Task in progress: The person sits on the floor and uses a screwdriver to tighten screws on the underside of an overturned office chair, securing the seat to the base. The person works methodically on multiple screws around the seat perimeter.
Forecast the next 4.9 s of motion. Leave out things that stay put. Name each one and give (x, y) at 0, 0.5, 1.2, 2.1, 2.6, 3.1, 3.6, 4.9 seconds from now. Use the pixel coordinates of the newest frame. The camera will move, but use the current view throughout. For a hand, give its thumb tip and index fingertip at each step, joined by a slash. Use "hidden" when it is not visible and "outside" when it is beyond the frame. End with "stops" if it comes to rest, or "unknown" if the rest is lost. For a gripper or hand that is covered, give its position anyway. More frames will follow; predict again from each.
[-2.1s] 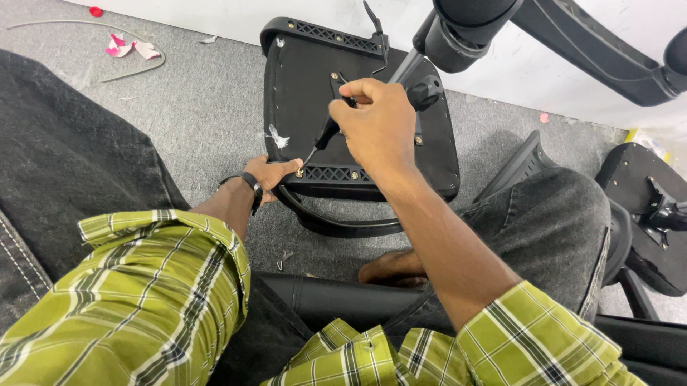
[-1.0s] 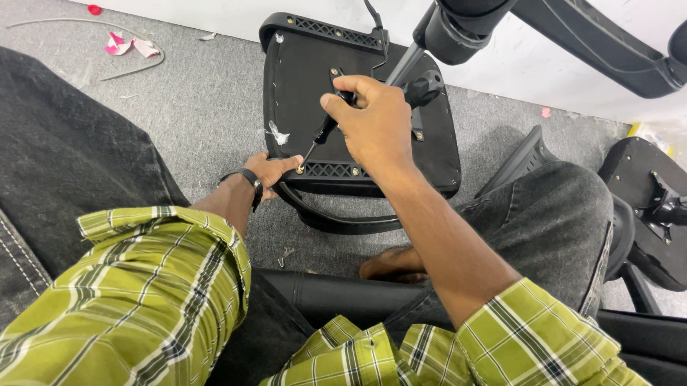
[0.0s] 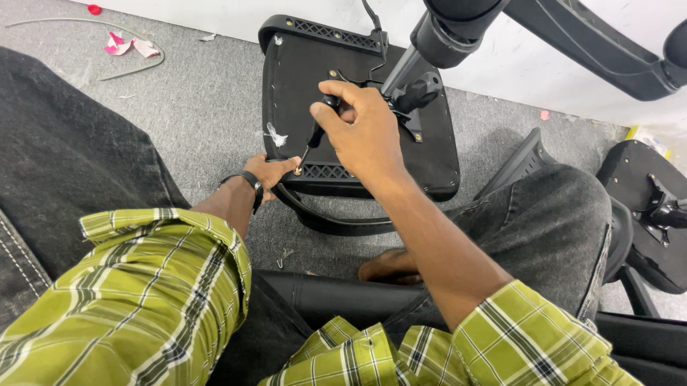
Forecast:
black-handled screwdriver: (316, 136) (320, 143) (308, 149) (302, 150) (306, 149) (306, 145) (321, 135) (339, 156)
brass screw: (297, 170) (294, 172) (285, 175) (278, 174) (281, 173) (280, 171) (280, 161) hidden
left hand: (298, 159)/(284, 160) (292, 162)/(268, 164) (280, 163)/(257, 165) (270, 175)/(267, 165) (286, 178)/(276, 176) (279, 173)/(271, 171) (277, 154)/(273, 164) (242, 132)/(240, 138)
right hand: (319, 112)/(326, 91) (334, 118)/(337, 102) (321, 132)/(325, 114) (314, 135)/(318, 117) (315, 132)/(321, 116) (317, 130)/(325, 113) (342, 117)/(350, 106) (387, 153)/(379, 169)

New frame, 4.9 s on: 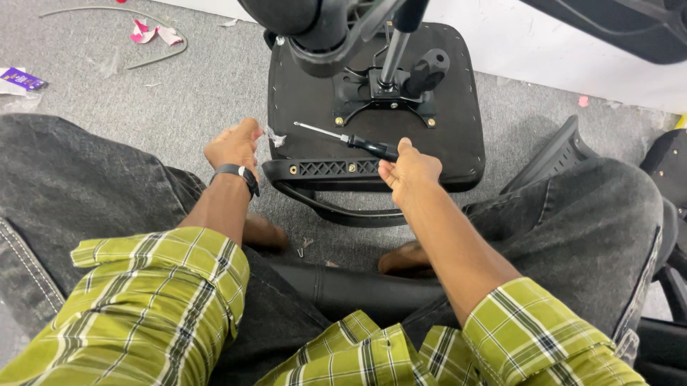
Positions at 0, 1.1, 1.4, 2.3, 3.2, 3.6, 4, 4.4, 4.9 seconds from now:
black-handled screwdriver: (354, 142) (292, 117) (289, 94) (259, 84) (262, 79) (261, 77) (261, 70) (271, 79) (307, 110)
brass screw: hidden hidden hidden hidden hidden (230, 123) (243, 135) stops
left hand: (255, 123)/(253, 128) (229, 128)/(229, 133) (233, 120)/(231, 124) (218, 128)/(210, 138) (213, 128)/(205, 141) (214, 128)/(209, 140) (215, 120)/(208, 135) (229, 129)/(216, 145) (276, 160)/(267, 162)
right hand: (405, 137)/(397, 154) (300, 132)/(299, 129) (277, 118)/(288, 125) (249, 108)/(266, 86) (251, 100)/(268, 86) (250, 98)/(268, 88) (252, 91)/(269, 77) (262, 101)/(277, 89) (300, 132)/(313, 124)

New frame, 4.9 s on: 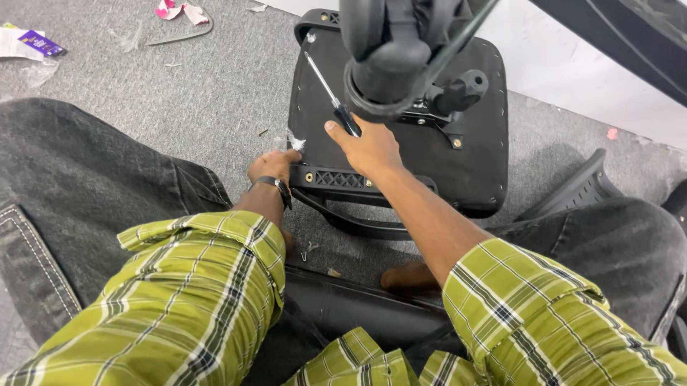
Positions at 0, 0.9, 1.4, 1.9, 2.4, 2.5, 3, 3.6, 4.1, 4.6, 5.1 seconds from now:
black-handled screwdriver: (339, 109) (429, 154) (421, 156) (414, 157) (420, 155) (420, 156) (420, 158) (426, 154) (404, 182) stops
black office chair: (399, 116) (426, 111) (420, 105) (418, 107) (418, 109) (418, 110) (416, 111) (419, 110) (413, 110) (407, 112) (407, 112)
left hand: (298, 153)/(288, 155) (310, 159)/(287, 183) (346, 160)/(345, 176) (336, 167)/(337, 179) (333, 169)/(336, 181) (333, 168)/(334, 179) (332, 170)/(333, 180) (345, 170)/(338, 184) (356, 176)/(352, 188) (357, 176)/(351, 187) (389, 161)/(389, 176)
right hand: (332, 130)/(342, 123) (419, 169)/(435, 175) (411, 174)/(421, 169) (406, 173)/(421, 161) (409, 172)/(422, 171) (411, 173)/(420, 171) (411, 173)/(428, 171) (419, 175)/(428, 184) (410, 188)/(422, 198) (411, 189)/(420, 195) (399, 179)/(414, 174)

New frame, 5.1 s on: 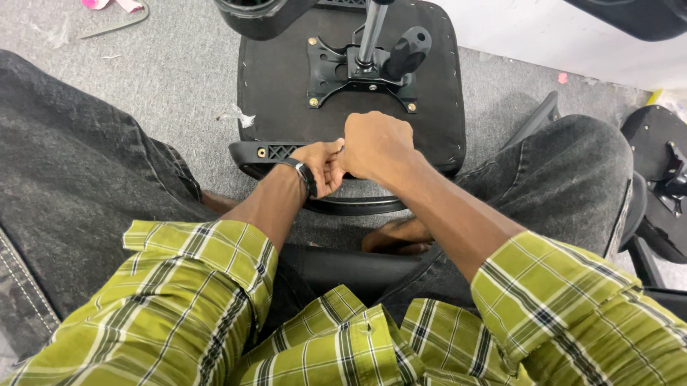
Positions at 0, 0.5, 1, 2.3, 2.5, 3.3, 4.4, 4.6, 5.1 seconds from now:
black-handled screwdriver: (349, 154) (346, 150) (342, 146) (341, 145) (341, 145) (339, 131) (331, 102) (334, 120) (341, 129)
left hand: (343, 138)/(343, 153) (319, 144)/(333, 159) (308, 145)/(316, 165) (330, 146)/(334, 146) (333, 142)/(331, 150) (332, 124)/(331, 140) (329, 125)/(328, 130) (327, 123)/(325, 132) (277, 125)/(285, 145)
right hand: (345, 153)/(361, 147) (349, 136)/(357, 152) (359, 146)/(359, 141) (338, 145)/(345, 132) (345, 121)/(369, 148) (351, 130)/(340, 113) (304, 118)/(328, 85) (327, 86)/(345, 119) (337, 114)/(361, 118)

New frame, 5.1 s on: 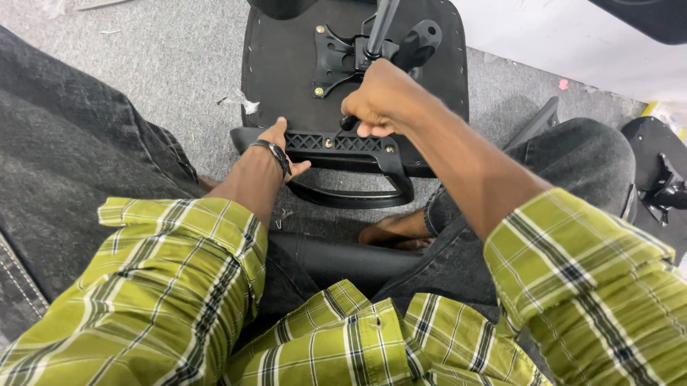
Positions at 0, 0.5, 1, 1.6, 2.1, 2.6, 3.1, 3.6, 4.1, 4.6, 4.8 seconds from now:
black-handled screwdriver: (348, 122) (348, 130) (349, 137) (346, 133) (345, 125) (345, 121) (345, 117) (348, 118) (349, 109) (343, 107) (342, 107)
left hand: (281, 115)/(287, 136) (286, 122)/(288, 143) (299, 120)/(306, 151) (343, 128)/(348, 135) (338, 126)/(340, 133) (340, 125)/(344, 135) (334, 122)/(341, 131) (305, 121)/(303, 156) stops
right hand: (346, 107)/(369, 113) (352, 111)/(366, 142) (368, 145)/(363, 136) (362, 105)/(372, 141) (352, 132)/(348, 114) (363, 109)/(378, 124) (343, 92)/(373, 106) (364, 108)/(356, 91) (346, 68)/(360, 44) (341, 64)/(352, 56) (347, 68)/(356, 44)

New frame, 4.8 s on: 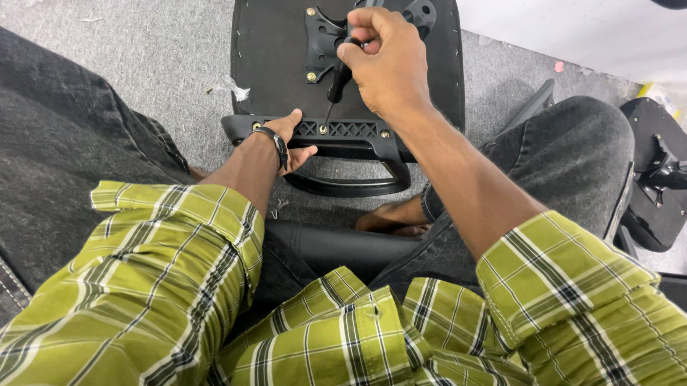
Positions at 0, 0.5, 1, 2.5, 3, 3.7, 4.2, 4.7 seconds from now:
left hand: (296, 109)/(297, 140) (297, 111)/(300, 141) (296, 111)/(298, 141) (296, 108)/(301, 138) (295, 108)/(298, 137) (296, 108)/(300, 138) (295, 110)/(299, 138) (317, 86)/(337, 133)
right hand: (341, 49)/(351, 24) (341, 48)/(345, 37) (338, 50)/(360, 24) (340, 52)/(353, 51) (337, 50)/(354, 39) (341, 56)/(358, 47) (339, 59)/(358, 42) (345, 55)/(353, 36)

